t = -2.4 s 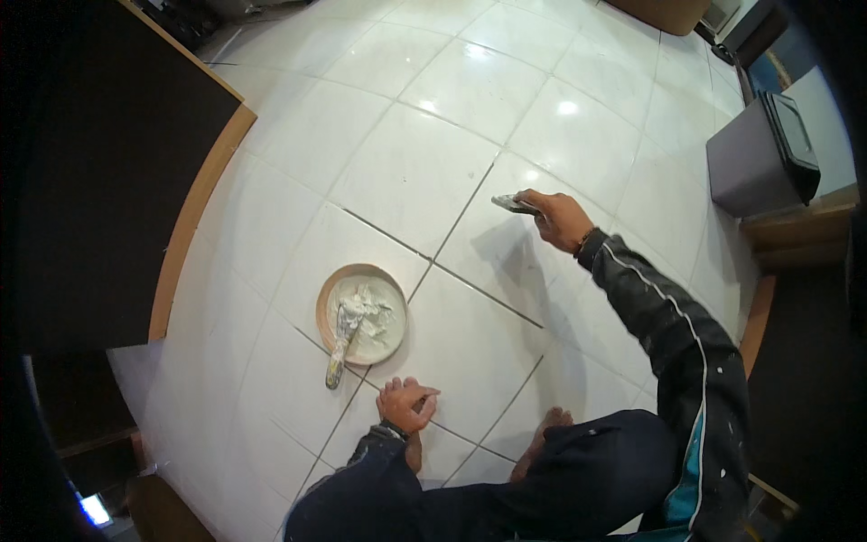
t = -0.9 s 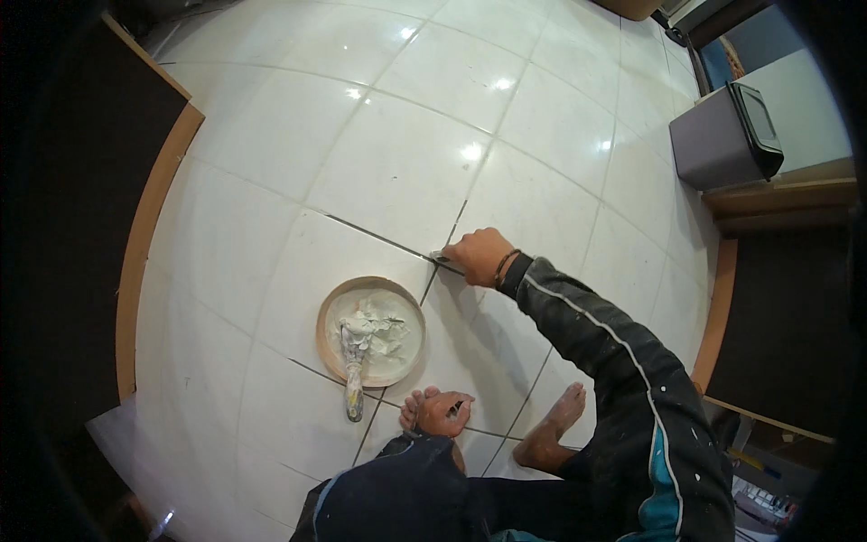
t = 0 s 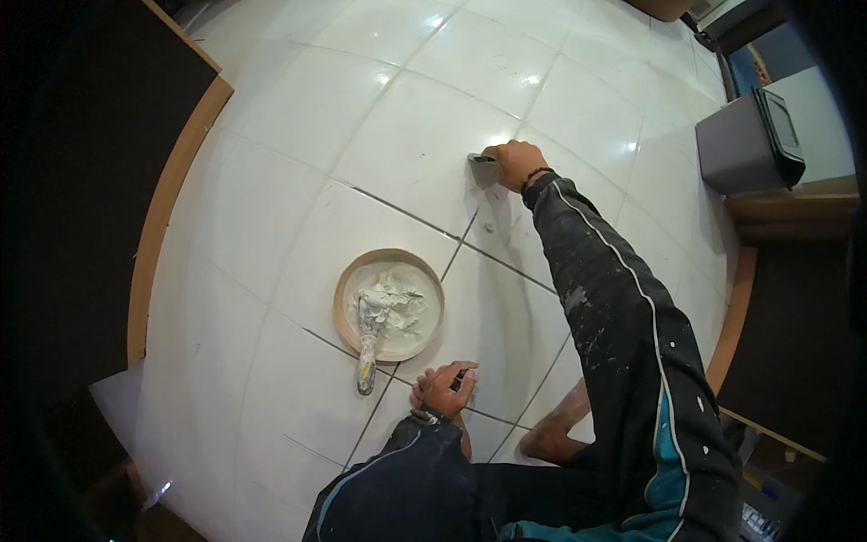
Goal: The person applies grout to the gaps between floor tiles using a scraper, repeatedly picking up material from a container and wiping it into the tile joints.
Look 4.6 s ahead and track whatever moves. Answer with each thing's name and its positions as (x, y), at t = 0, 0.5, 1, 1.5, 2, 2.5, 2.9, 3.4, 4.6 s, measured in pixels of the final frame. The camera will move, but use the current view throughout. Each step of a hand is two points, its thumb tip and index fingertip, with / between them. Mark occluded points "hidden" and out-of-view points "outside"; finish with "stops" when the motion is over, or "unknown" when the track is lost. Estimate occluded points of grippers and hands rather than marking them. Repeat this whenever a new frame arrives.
flat grout scraper: (482, 159) (458, 239) (485, 232) (474, 186) (471, 236) (472, 272) (466, 245) (438, 229) (484, 284)
right hand: (501, 171)/(486, 162) (488, 245)/(472, 238) (509, 244)/(483, 239) (492, 204)/(482, 193) (502, 243)/(479, 237) (489, 291)/(486, 281) (471, 270)/(461, 246) (458, 231)/(441, 232) (489, 299)/(481, 273)

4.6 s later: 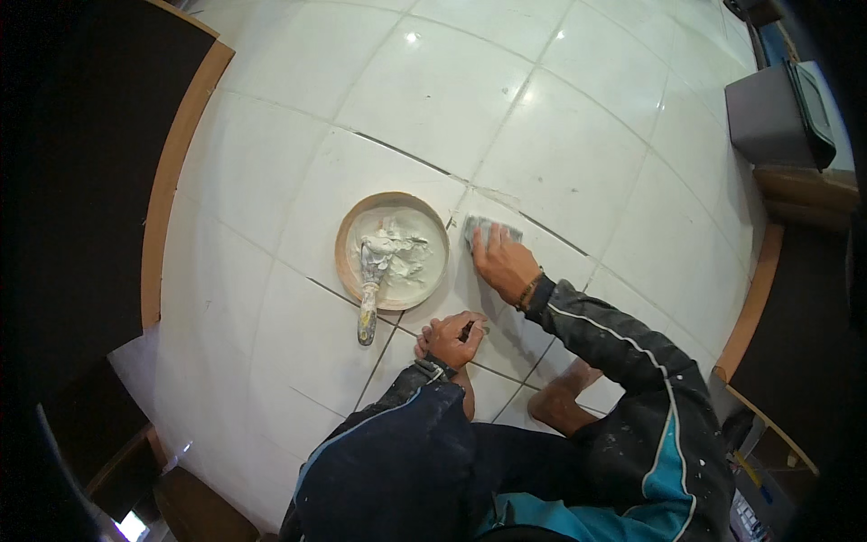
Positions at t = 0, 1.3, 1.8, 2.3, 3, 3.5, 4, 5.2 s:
flat grout scraper: (489, 232) (522, 221) (488, 207) (513, 210) (551, 232) (520, 236) (572, 256) (565, 234)
right hand: (495, 248)/(486, 221) (521, 248)/(519, 221) (512, 210)/(501, 210) (529, 218)/(523, 220) (556, 257)/(553, 230) (534, 248)/(525, 242) (589, 268)/(579, 269) (591, 245)/(572, 234)

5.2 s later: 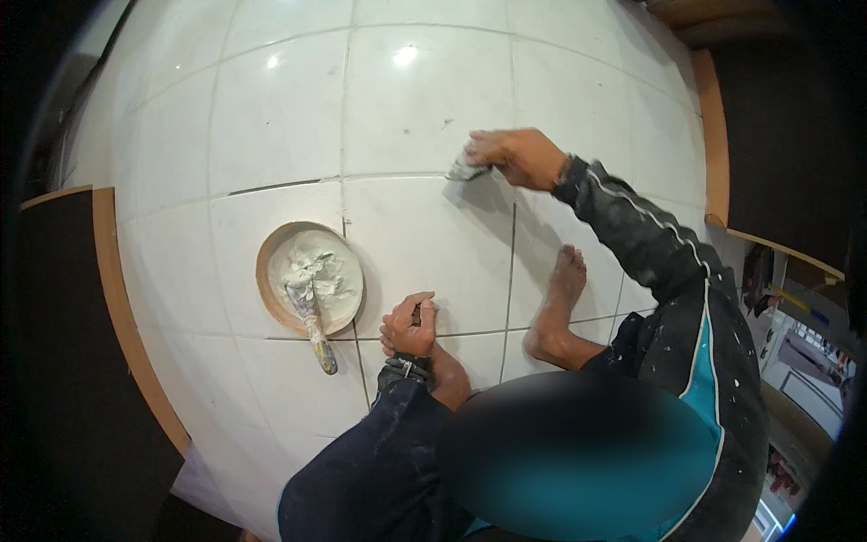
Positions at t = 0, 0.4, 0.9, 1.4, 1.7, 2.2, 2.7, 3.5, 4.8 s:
flat grout scraper: (467, 164) (477, 162) (500, 262) (489, 153) (493, 208) (544, 140) (527, 162) (381, 143) (411, 162)
round tan grout container: (310, 279) (310, 279) (310, 279) (310, 279) (310, 279) (310, 279) (310, 279) (310, 279) (328, 268)
left hand: (425, 300)/(430, 295) (426, 300)/(429, 294) (428, 300)/(431, 295) (431, 298)/(435, 293) (429, 299)/(433, 294) (430, 297)/(435, 293) (430, 301)/(434, 295) (423, 299)/(426, 292) (370, 308)/(367, 300)
right hand: (500, 161)/(475, 160) (505, 170)/(489, 173) (527, 275)/(509, 257) (519, 177)/(504, 155) (513, 231)/(496, 207) (553, 152)/(560, 143) (524, 182)/(533, 174) (384, 157)/(396, 146) (443, 170)/(420, 165)

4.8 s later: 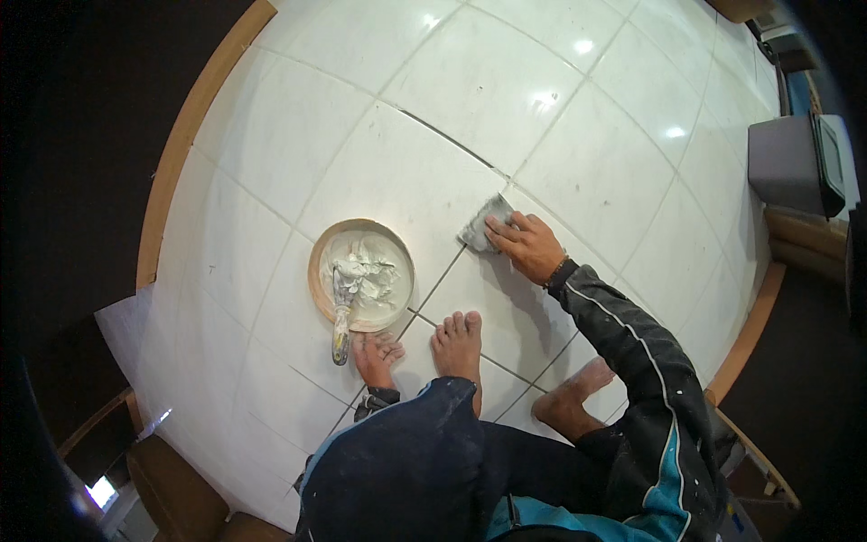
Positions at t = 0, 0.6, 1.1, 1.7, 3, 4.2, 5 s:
flat grout scraper: (484, 224) (475, 223) (478, 254) (474, 264) (459, 296) (465, 326) (454, 328)
left hand: (371, 334)/(368, 325) (506, 361)/(505, 348) (513, 357)/(515, 346) (510, 360)/(509, 350) (513, 366)/(514, 360) (527, 381)/(529, 372) (527, 388)/(528, 375)
right hand: (506, 244)/(490, 230) (497, 251)/(488, 235) (500, 276)/(480, 263) (492, 283)/(476, 264) (485, 314)/(461, 299) (479, 345)/(463, 337) (463, 345)/(450, 328)

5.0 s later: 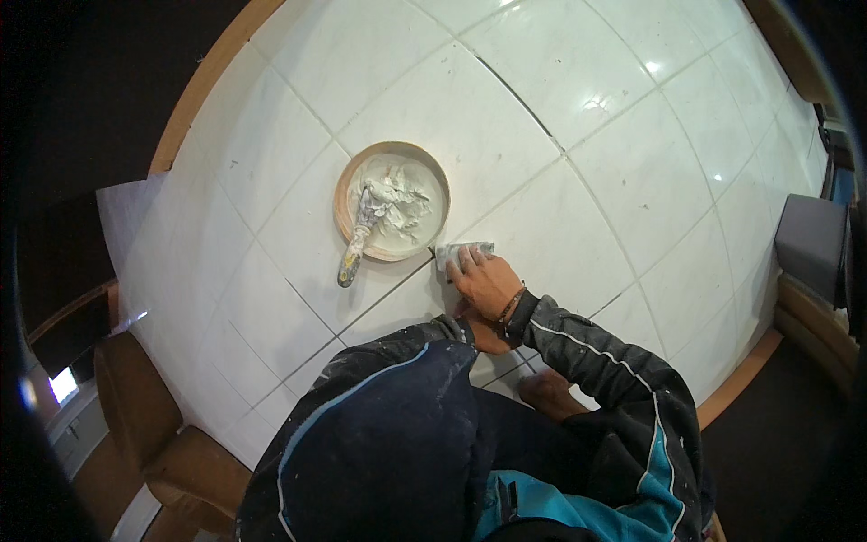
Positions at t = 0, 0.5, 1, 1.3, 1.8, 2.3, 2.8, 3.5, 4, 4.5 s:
flat grout scraper: (461, 256) (461, 248) (529, 194) (552, 181) (566, 197) (458, 194) (439, 190) (439, 195) (439, 203) (505, 150)
putty knife with yellow-grey handle: (358, 240) (358, 240) (358, 240) (358, 240) (370, 225) (380, 228) (379, 234) (378, 235) (376, 237) (354, 218)
left hand: (513, 339)/(519, 326) (514, 338)/(518, 323) (500, 316)/(509, 312) (340, 247)/(333, 241) (379, 240)/(379, 243) (393, 258)/(386, 243) (390, 265)/(380, 244) (385, 257)/(370, 230) (366, 260)/(358, 229) (350, 234)/(353, 227)
right hand: (465, 275)/(456, 255) (467, 282)/(458, 267) (549, 197)/(535, 183) (576, 177)/(562, 170) (582, 196)/(570, 187) (480, 196)/(472, 179) (460, 190)/(448, 172) (463, 191)/(446, 172) (464, 198)/(442, 179) (533, 155)/(513, 131)

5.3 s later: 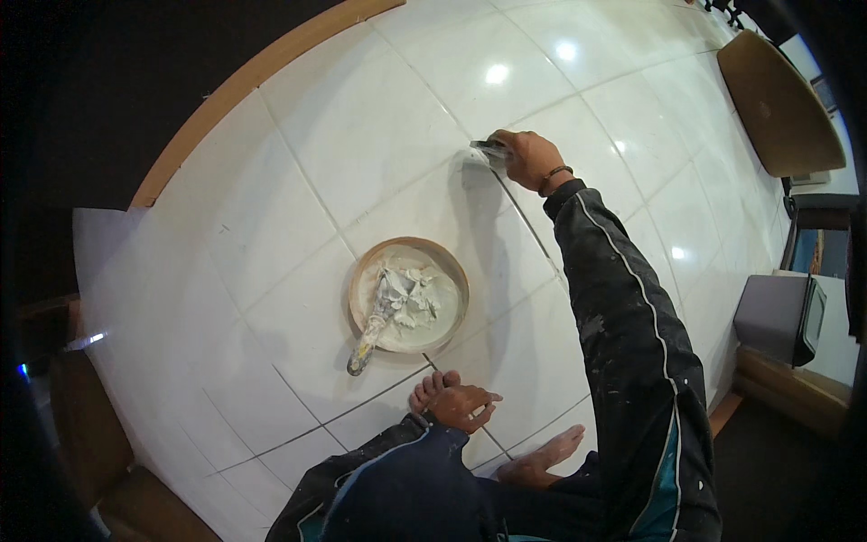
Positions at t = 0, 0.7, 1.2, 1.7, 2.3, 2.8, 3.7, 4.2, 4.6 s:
flat grout scraper: (489, 149) (517, 227) (506, 197) (503, 178) (495, 175) (542, 253) (506, 192) (493, 182) (542, 258)
left hand: (492, 405)/(497, 395) (486, 397)/(489, 390) (480, 394)/(484, 387) (480, 389)/(481, 380) (480, 391)/(482, 382) (481, 384)/(483, 376) stops
right hand: (508, 159)/(496, 142) (540, 236)/(525, 231) (527, 216)/(508, 197) (533, 187)/(509, 180) (522, 177)/(500, 176) (561, 254)/(542, 252) (532, 209)/(510, 200) (521, 182)/(500, 177) (560, 260)/(544, 258)

